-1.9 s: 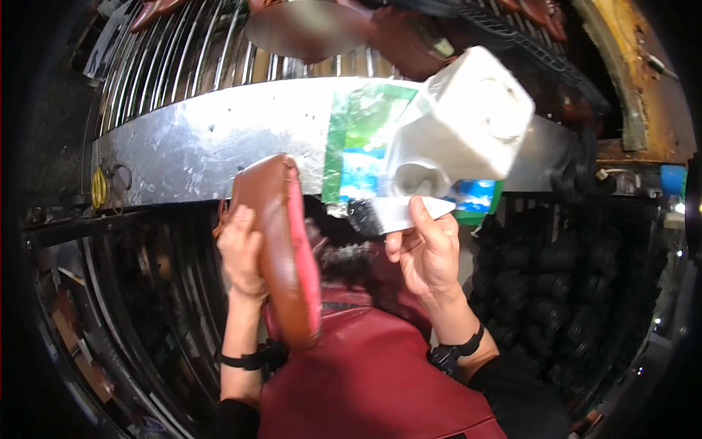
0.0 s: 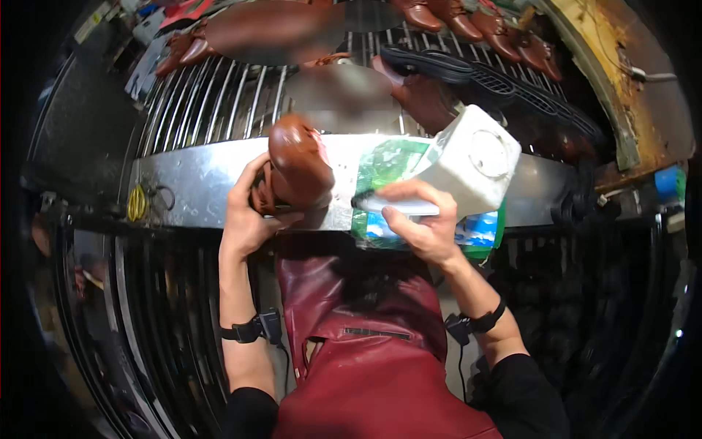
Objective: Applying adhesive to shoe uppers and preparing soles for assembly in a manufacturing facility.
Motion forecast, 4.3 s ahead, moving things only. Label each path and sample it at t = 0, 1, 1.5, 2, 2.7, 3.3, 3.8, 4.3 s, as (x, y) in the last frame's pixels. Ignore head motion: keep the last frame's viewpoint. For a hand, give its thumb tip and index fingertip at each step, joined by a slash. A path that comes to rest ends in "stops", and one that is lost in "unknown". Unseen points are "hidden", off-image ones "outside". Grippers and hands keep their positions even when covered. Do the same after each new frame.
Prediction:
white-handled glue brush: (395, 204) (411, 272) (397, 316) (426, 300) (440, 230) (448, 221) (447, 232) (433, 231)
brown leather shoe upper: (294, 167) (332, 274) (322, 256) (316, 249) (293, 96) (302, 95) stops
left hand: (298, 215)/(278, 157) (302, 290)/(313, 260) (286, 244)/(299, 229) (290, 243)/(297, 219) (284, 75)/(275, 73) (98, 299)/(97, 297) (125, 294)/(100, 276) (217, 292)/(216, 259)
right hand: (388, 212)/(388, 196) (420, 265)/(414, 271) (390, 323)/(392, 311) (425, 315)/(411, 291) (457, 225)/(446, 229) (462, 221)/(452, 206) (457, 226)/(453, 218) (450, 222)/(439, 228)

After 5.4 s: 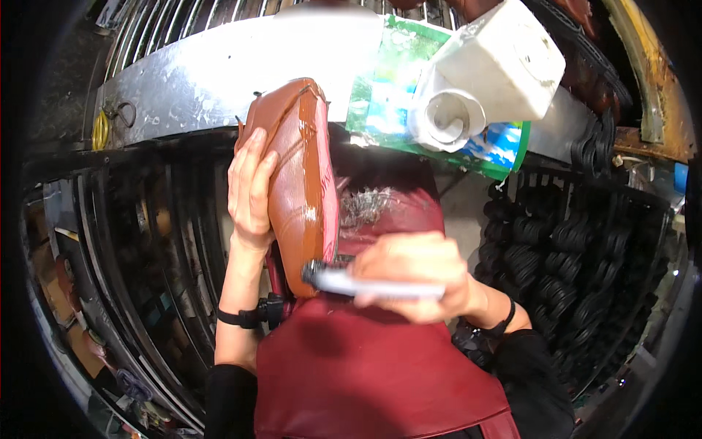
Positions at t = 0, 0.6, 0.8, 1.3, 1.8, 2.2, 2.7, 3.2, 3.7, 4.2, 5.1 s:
white-handled glue brush: (371, 283) (424, 291) (452, 255) (466, 128) (472, 134) (432, 198) (415, 260) (472, 267) (450, 43) (476, 128) (454, 137)
brown leather shoe upper: (294, 181) (309, 177) (308, 150) (265, 29) (317, 183) (312, 181) (299, 162) (307, 145) (314, 120) outside outside
left hand: (284, 172)/(272, 148) (288, 157)/(276, 114) (282, 132)/(273, 78) (262, 107)/(236, 40) (283, 227)/(277, 167) (270, 204)/(282, 151) (252, 145)/(268, 113) (237, 123)/(276, 102) (256, 125)/(271, 85) outside outside
right hand: (369, 296)/(361, 285) (402, 302)/(408, 277) (433, 281)/(441, 248) (464, 125)/(462, 120) (501, 118)/(482, 128) (433, 200)/(430, 193) (405, 266)/(410, 249) (452, 285)/(459, 262) (429, 42)/(416, 44) (498, 124)/(481, 134) (476, 126)/(460, 124)

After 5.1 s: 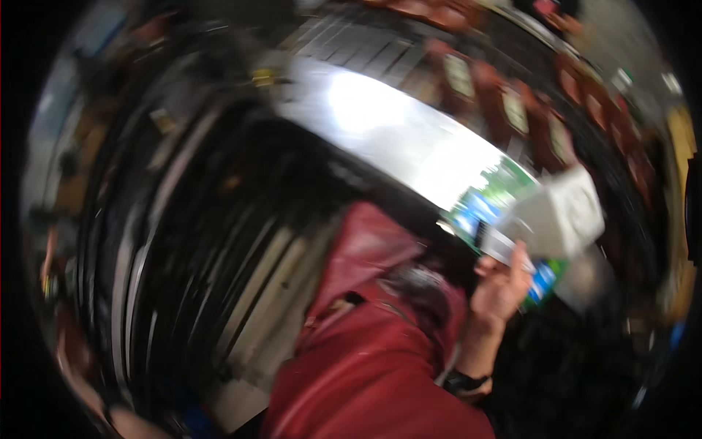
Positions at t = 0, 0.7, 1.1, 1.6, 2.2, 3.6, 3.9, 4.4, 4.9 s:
white-handled glue brush: (505, 248) (510, 254) (446, 219) (436, 254) (453, 278) (512, 227) (469, 269) (448, 299) (515, 248)
brown leather shoe upper: (75, 342) (333, 216) (385, 213) (387, 215) (401, 217) (404, 238) (403, 232) (402, 213) (400, 180)
left hand: (84, 338)/(75, 331) (316, 222)/(317, 202) (375, 215)/(380, 201) (383, 211)/(390, 190) (400, 203)/(407, 164) (368, 249)/(386, 214) (375, 223)/(398, 207) (384, 182)/(400, 181) (399, 158)/(420, 155)
right hand: (522, 245)/(512, 241) (522, 252)/(510, 252) (450, 213)/(448, 213) (431, 256)/(432, 251) (444, 277)/(449, 264) (532, 227)/(519, 229) (469, 264)/(466, 268) (436, 301)/(446, 293) (507, 267)/(504, 231)

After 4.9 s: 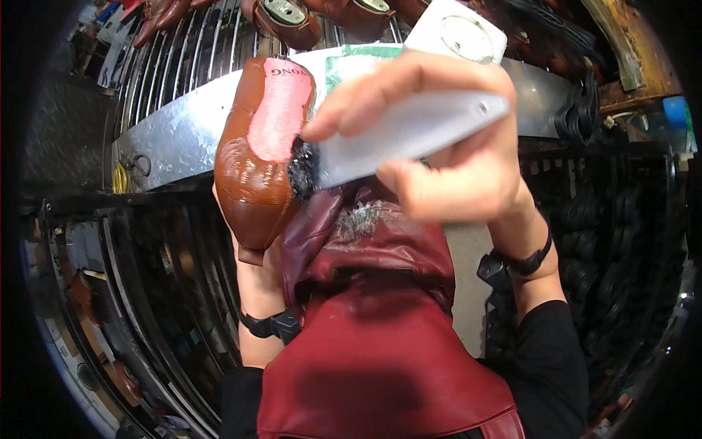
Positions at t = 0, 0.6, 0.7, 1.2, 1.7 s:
white-handled glue brush: (395, 137) (438, 142) (414, 149) hidden hidden
brown leather shoe upper: (261, 154) (262, 145) (244, 121) hidden hidden
left hand: (243, 136)/(263, 114) (227, 141)/(228, 127) (211, 110)/(210, 98) (307, 13)/(296, 15) (534, 275)/(540, 267)
right hand: (406, 164)/(359, 129) (429, 157)/(429, 140) (429, 163)/(423, 133) (483, 243)/(486, 248) (428, 326)/(420, 323)

